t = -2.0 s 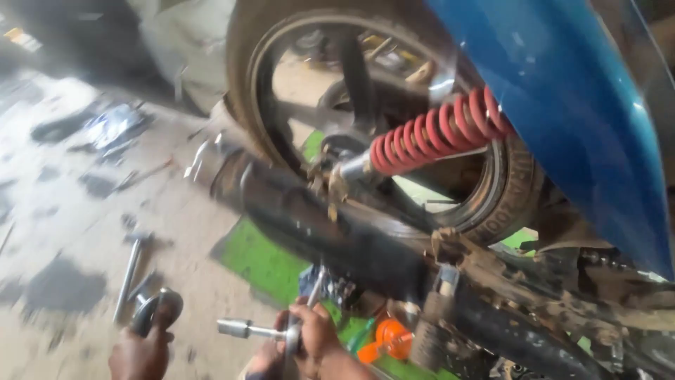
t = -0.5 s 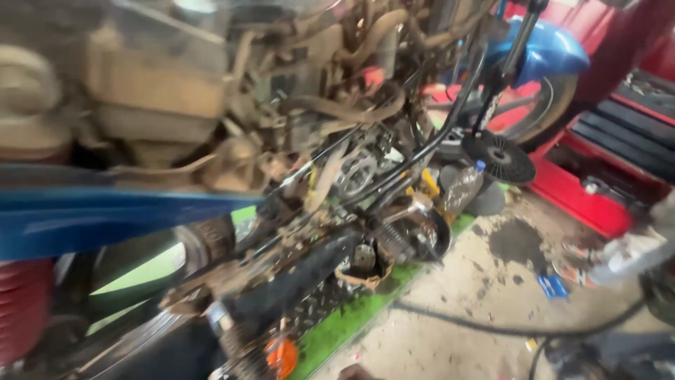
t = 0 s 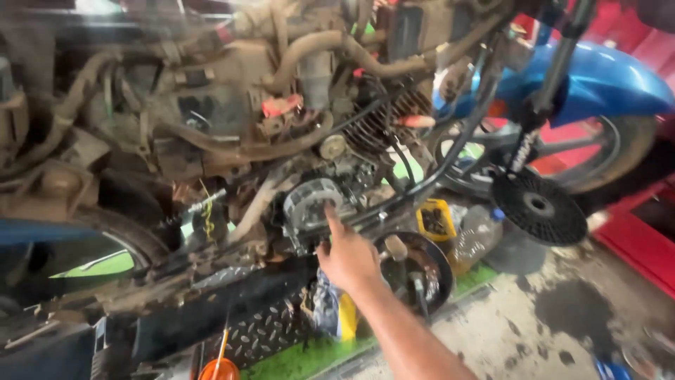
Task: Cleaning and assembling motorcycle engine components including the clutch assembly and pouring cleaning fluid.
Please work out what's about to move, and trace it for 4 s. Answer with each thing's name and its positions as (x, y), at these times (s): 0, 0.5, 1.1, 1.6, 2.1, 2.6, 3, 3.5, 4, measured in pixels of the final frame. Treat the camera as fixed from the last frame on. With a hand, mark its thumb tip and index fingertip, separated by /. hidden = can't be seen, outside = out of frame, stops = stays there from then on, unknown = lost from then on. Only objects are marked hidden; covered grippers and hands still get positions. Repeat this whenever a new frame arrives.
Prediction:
blue-grey and yellow rag: (335, 306) (335, 306) (343, 282) (334, 288) (314, 279) outside (431, 309) (535, 221) (535, 217)
right hand: (320, 246)/(329, 202) (323, 220)/(322, 205) (325, 218)/(329, 217) (323, 226)/(330, 224) (386, 227)/(363, 221) (504, 271)/(483, 262) (492, 293)/(471, 281) (555, 220)/(548, 195) (555, 200)/(560, 175)

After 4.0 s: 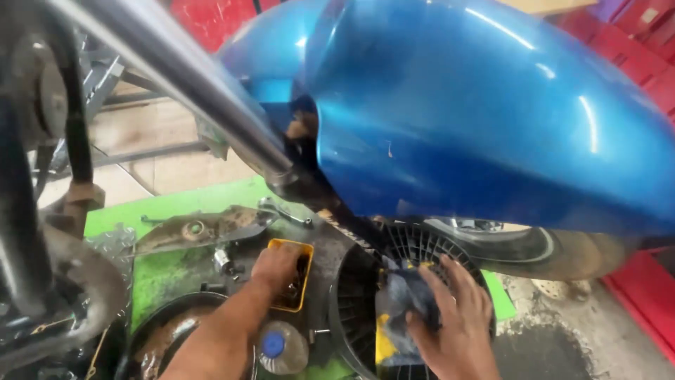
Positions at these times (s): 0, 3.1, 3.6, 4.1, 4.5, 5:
blue-grey and yellow rag: (404, 315) (373, 313) stops
small cleaning brush: hidden hidden outside (225, 360) (231, 328) (208, 342)
bunch of dark clutch springs: hidden outside outside outside (172, 378) (198, 358)
right hand: (420, 310)/(439, 266) outside outside outside (179, 362)/(183, 351) (139, 373)/(153, 364)

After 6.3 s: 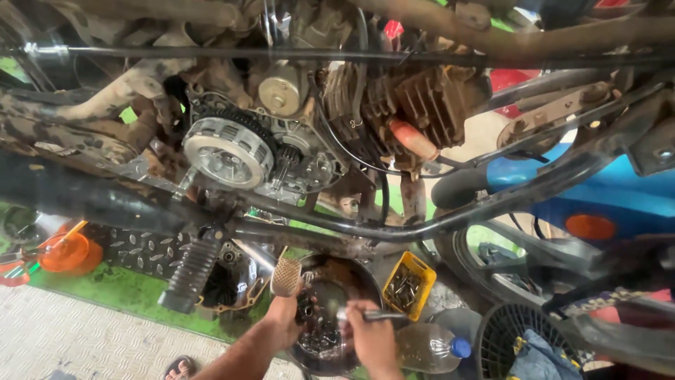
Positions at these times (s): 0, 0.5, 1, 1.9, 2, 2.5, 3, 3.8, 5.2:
small cleaning brush: (371, 315) (350, 312) (338, 320) (357, 324) (357, 325) (343, 316) (345, 309) (367, 329) (357, 287)
bunch of dark clutch springs: (307, 309) (316, 310) (314, 311) (308, 320) (305, 320) (304, 325) (305, 324) (303, 309) (295, 302)
left hand: (302, 279)/(312, 290) (313, 283)/(318, 297) (311, 282)/(315, 287) (301, 287)/(311, 298) (296, 287)/(305, 299) (299, 291)/(310, 301) (306, 287)/(321, 308) (311, 294)/(312, 291) (296, 300)/(299, 295)
right hand: (341, 314)/(340, 311) (327, 314)/(330, 311) (319, 318)/(322, 314) (332, 320)/(334, 314) (336, 321)/(339, 316) (326, 315)/(326, 309) (322, 304)/(325, 299) (350, 327)/(355, 322) (334, 287)/(332, 299)

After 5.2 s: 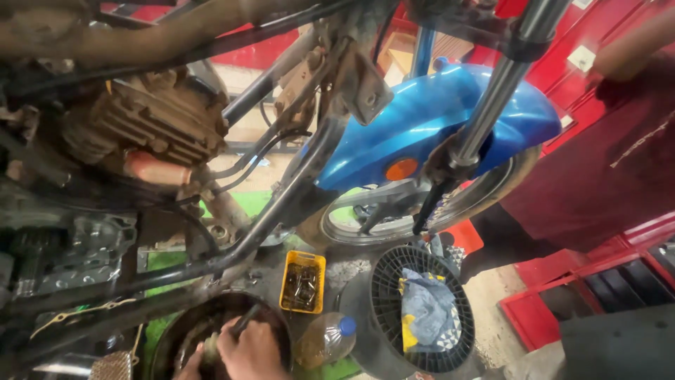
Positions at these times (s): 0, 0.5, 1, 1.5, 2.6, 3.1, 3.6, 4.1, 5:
small cleaning brush: (234, 329) (237, 324) (248, 365) outside stops
clear plastic bottle with blue cap: (325, 340) (325, 340) (325, 340) (325, 340) (326, 313) (303, 313) (313, 315) (330, 319) (334, 317)
bunch of dark clutch springs: (208, 361) (211, 366) (199, 371) (205, 369) (223, 370) (217, 367) (225, 356) (230, 363) (232, 360)
left hand: (208, 359)/(210, 351) (202, 347)/(218, 347) (198, 348)/(202, 339) (188, 343)/(213, 351) (225, 343)/(233, 349) (219, 337)/(235, 338) (221, 330)/(238, 337) (229, 333)/(238, 356) (233, 327)/(235, 329)
right hand: (223, 334)/(228, 347) (229, 328)/(229, 329) (238, 360)/(234, 349) (287, 361)/(294, 333) (305, 335)/(303, 321) (266, 343)/(270, 325) (278, 343)/(279, 327) (288, 346)/(290, 327) (295, 341)/(297, 323)

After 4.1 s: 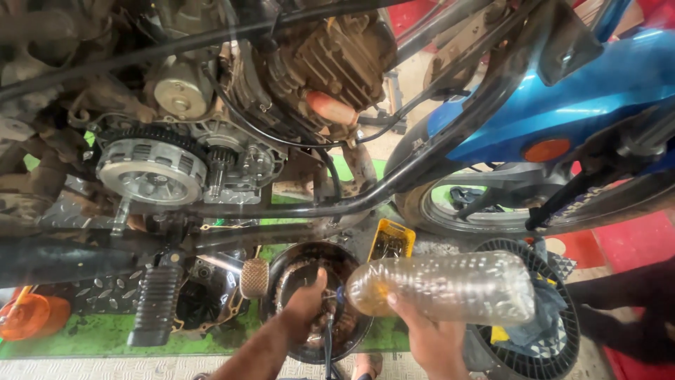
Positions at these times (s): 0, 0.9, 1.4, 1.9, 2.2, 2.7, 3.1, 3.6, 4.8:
clear plastic bottle with blue cap: (438, 288) (442, 287) (440, 279) (442, 253) (435, 255) (439, 248) (444, 246) (435, 258) (434, 318)
bunch of dark clutch springs: (326, 303) (327, 301) (321, 293) (316, 283) (316, 279) (318, 281) (316, 281) (318, 282) (329, 283)
left hand: (327, 278)/(332, 299) (332, 274)/(333, 276) (328, 267)/(332, 276) (324, 248)/(329, 262) (322, 236)/(337, 253) (320, 245)/(329, 259) (327, 256)/(323, 273) (325, 251)/(330, 271) (348, 263)/(339, 279)
right hand: (393, 301)/(395, 285) (399, 298)/(402, 283) (390, 295)/(391, 280) (386, 274)/(392, 250) (379, 277)/(388, 251) (382, 267)/(390, 246) (390, 263)/(398, 244) (385, 272)/(395, 253) (432, 318)/(419, 309)

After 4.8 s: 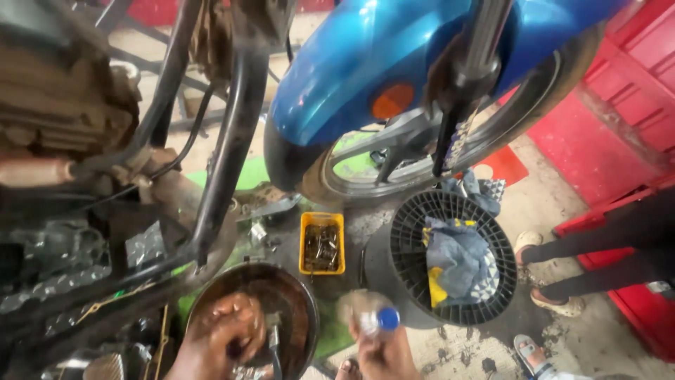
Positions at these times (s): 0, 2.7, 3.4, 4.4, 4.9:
blue-grey and yellow rag: (459, 262) outside outside outside outside
clear plastic bottle with blue cap: (369, 317) (331, 318) stops
bunch of dark clutch springs: (236, 336) outside outside outside outside
left hand: (252, 304)/(249, 325) outside outside outside outside
right hand: (378, 307)/(364, 302) outside outside outside outside

